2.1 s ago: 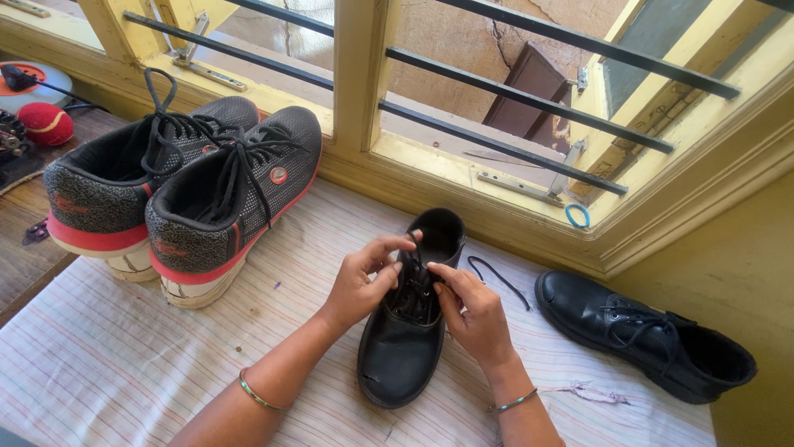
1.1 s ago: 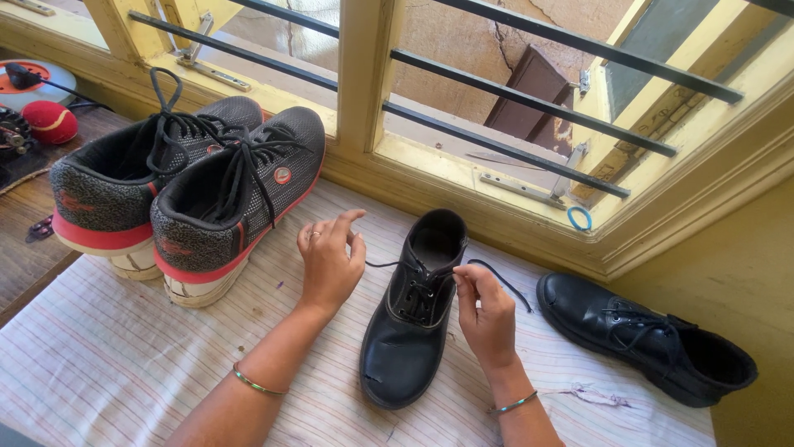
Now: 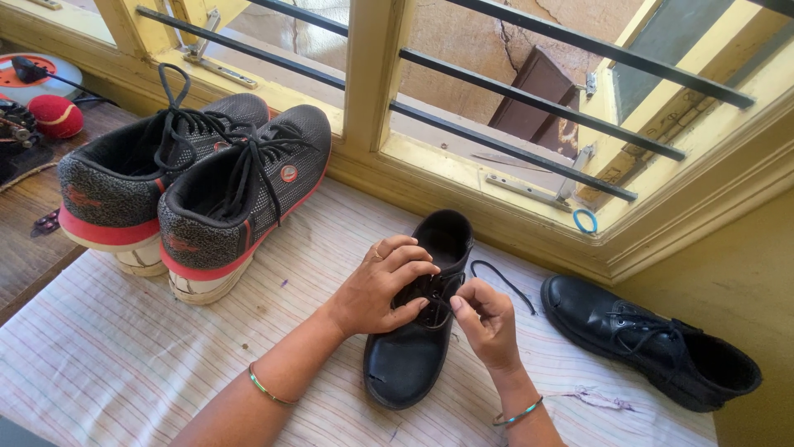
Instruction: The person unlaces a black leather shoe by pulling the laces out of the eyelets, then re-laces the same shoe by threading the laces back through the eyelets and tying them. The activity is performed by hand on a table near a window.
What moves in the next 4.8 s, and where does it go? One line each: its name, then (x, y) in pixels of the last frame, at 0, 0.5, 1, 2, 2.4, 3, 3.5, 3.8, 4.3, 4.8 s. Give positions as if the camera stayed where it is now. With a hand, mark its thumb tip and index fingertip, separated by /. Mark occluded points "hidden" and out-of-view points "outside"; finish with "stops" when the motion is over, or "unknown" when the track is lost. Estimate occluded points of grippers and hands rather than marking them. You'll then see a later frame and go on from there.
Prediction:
black shoelace: (442, 298) (451, 306) (435, 297) (441, 294) (460, 289) (471, 289) (447, 292) (441, 294) stops
left hand: (423, 304)/(433, 268) (423, 301)/(431, 267) (409, 278)/(422, 258) (424, 300)/(434, 263) (427, 304)/(434, 264) (432, 323)/(438, 265) (420, 305)/(438, 268) stops
right hand: (456, 300)/(459, 311) (474, 287)/(464, 303) (438, 311)/(448, 312) (447, 301)/(454, 295) (479, 288)/(480, 287) (521, 279)/(520, 272) (433, 300)/(442, 292) (444, 297)/(448, 296) (439, 308)/(442, 298) (453, 309)/(451, 306)

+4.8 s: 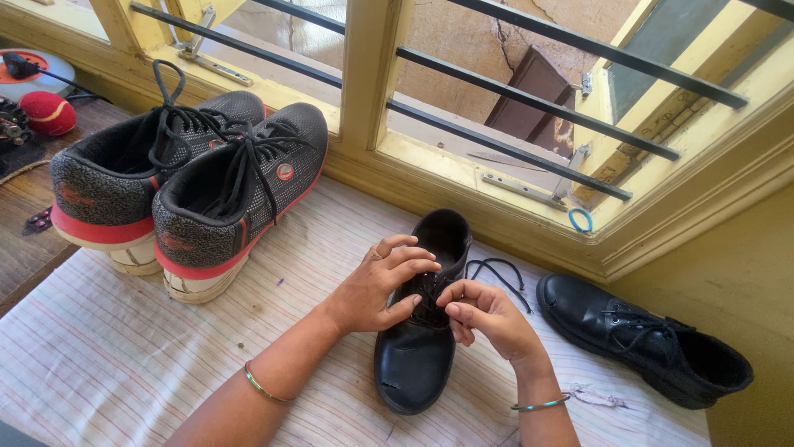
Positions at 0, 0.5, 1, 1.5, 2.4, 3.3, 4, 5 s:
black shoelace: (438, 298) (467, 302) (473, 290) (456, 300) (456, 300) (456, 300) (440, 302) (430, 296)
left hand: (415, 300)/(433, 267) (414, 300)/(433, 268) (415, 301)/(434, 270) (415, 302)/(432, 268) (416, 296)/(433, 269) (425, 314)/(436, 301) (416, 308)/(430, 295) (409, 283)/(414, 280)
right hand: (450, 309)/(448, 306) (525, 304)/(504, 318) (587, 271)/(578, 256) (492, 277)/(500, 253) (498, 269)/(496, 256) (454, 280)/(451, 264) stops

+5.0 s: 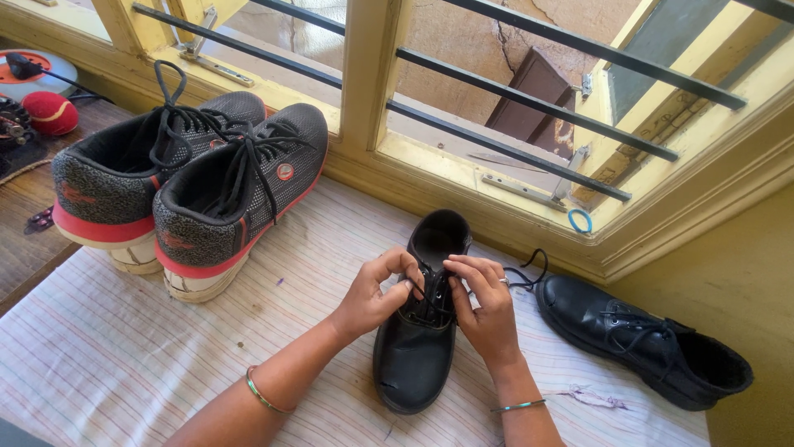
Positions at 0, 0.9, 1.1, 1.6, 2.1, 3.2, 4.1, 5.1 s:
black shoelace: (426, 296) (414, 297) (414, 297) (438, 308) (441, 309) (449, 315) (436, 324) (435, 324)
left hand: (407, 284)/(412, 281) (358, 228)/(355, 207) (415, 301)/(410, 295) (426, 319)/(427, 312) (427, 324)/(430, 316) (449, 331)/(436, 316) (426, 331)/(424, 322) (423, 334)/(430, 318)

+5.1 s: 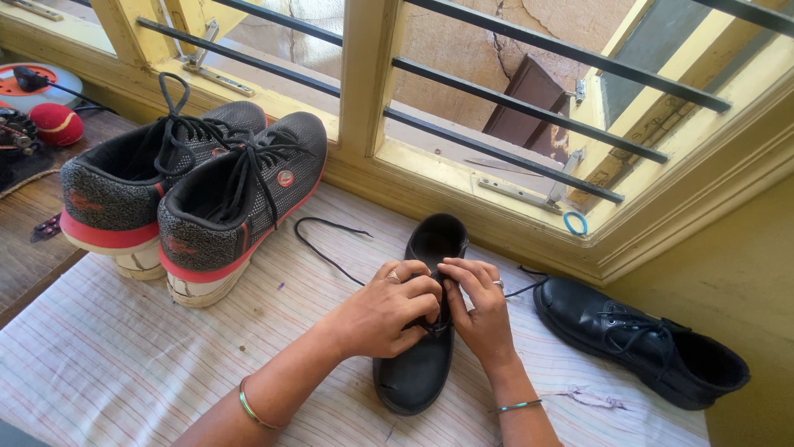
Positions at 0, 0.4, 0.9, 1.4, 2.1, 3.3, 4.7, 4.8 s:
black leather shoe: (419, 317) (419, 316) (419, 316) (420, 317) (418, 317) (410, 314) (397, 296) (398, 295)
black shoelace: (432, 320) (436, 317) (433, 312) (433, 317) (435, 323) (362, 264) (349, 243) (350, 243)
left hand: (422, 335)/(429, 318) (430, 326)/(419, 324) (425, 316)/(415, 321) (412, 321)/(421, 323) (421, 335)/(428, 325) (307, 195)/(323, 189) (379, 244)/(384, 248) (379, 243)/(382, 249)

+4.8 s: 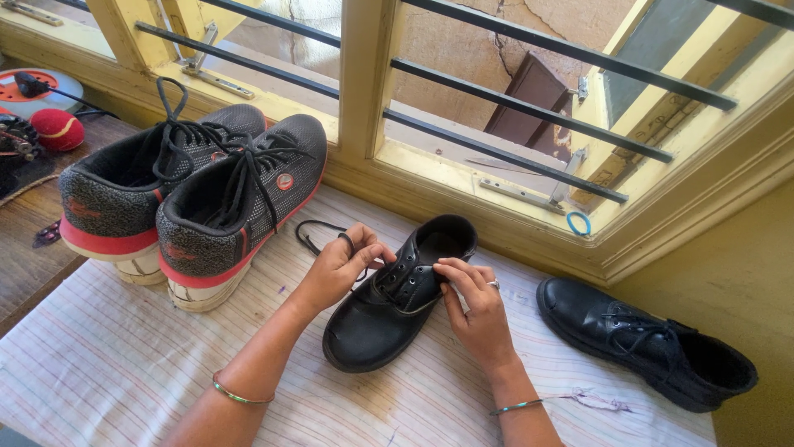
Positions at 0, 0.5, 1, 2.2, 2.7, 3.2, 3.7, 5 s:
black leather shoe: (397, 298) (404, 302) (410, 310) stops
black shoelace: (349, 246) (353, 250) (366, 260) (368, 264) (362, 262) (361, 266) (358, 268) (389, 282)
left hand: (378, 246)/(381, 252) (384, 250)/(385, 260) (405, 267)/(401, 274) (409, 303)/(387, 292) (408, 287)/(398, 283) (405, 274)/(403, 275) (398, 266)/(395, 271) (423, 334)/(429, 262)
right hand: (442, 285)/(436, 267) (442, 282)/(440, 262) (424, 291)/(433, 264) (431, 290)/(437, 271) (432, 289)/(439, 274) (427, 294)/(443, 280) (427, 295)/(443, 283) (432, 294)/(432, 295)

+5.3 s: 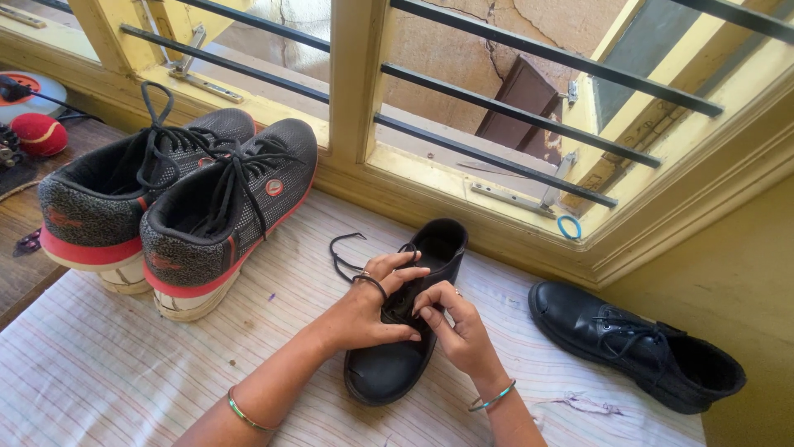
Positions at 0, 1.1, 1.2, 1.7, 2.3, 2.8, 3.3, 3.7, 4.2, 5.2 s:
black shoelace: (385, 293) (463, 294) (465, 297) (463, 310) (411, 308) (394, 295) (422, 302) (439, 309) (430, 313) (408, 314)
left hand: (415, 342)/(425, 272) (418, 344)/(428, 274) (418, 345)/(428, 276) (401, 288)/(407, 259) (348, 262)/(361, 257) (341, 260)/(335, 217) (352, 251)/(343, 218) (418, 341)/(429, 281) (415, 325)/(426, 279) (410, 345)/(425, 266)
right hand: (423, 311)/(423, 311) (553, 278)/(571, 253) (556, 282)/(571, 259) (507, 275)/(517, 255) (484, 287)/(489, 268) (465, 282)/(471, 249) (488, 283)/(507, 257) (485, 277)/(488, 254) (484, 281)/(488, 262) (405, 323)/(409, 316)

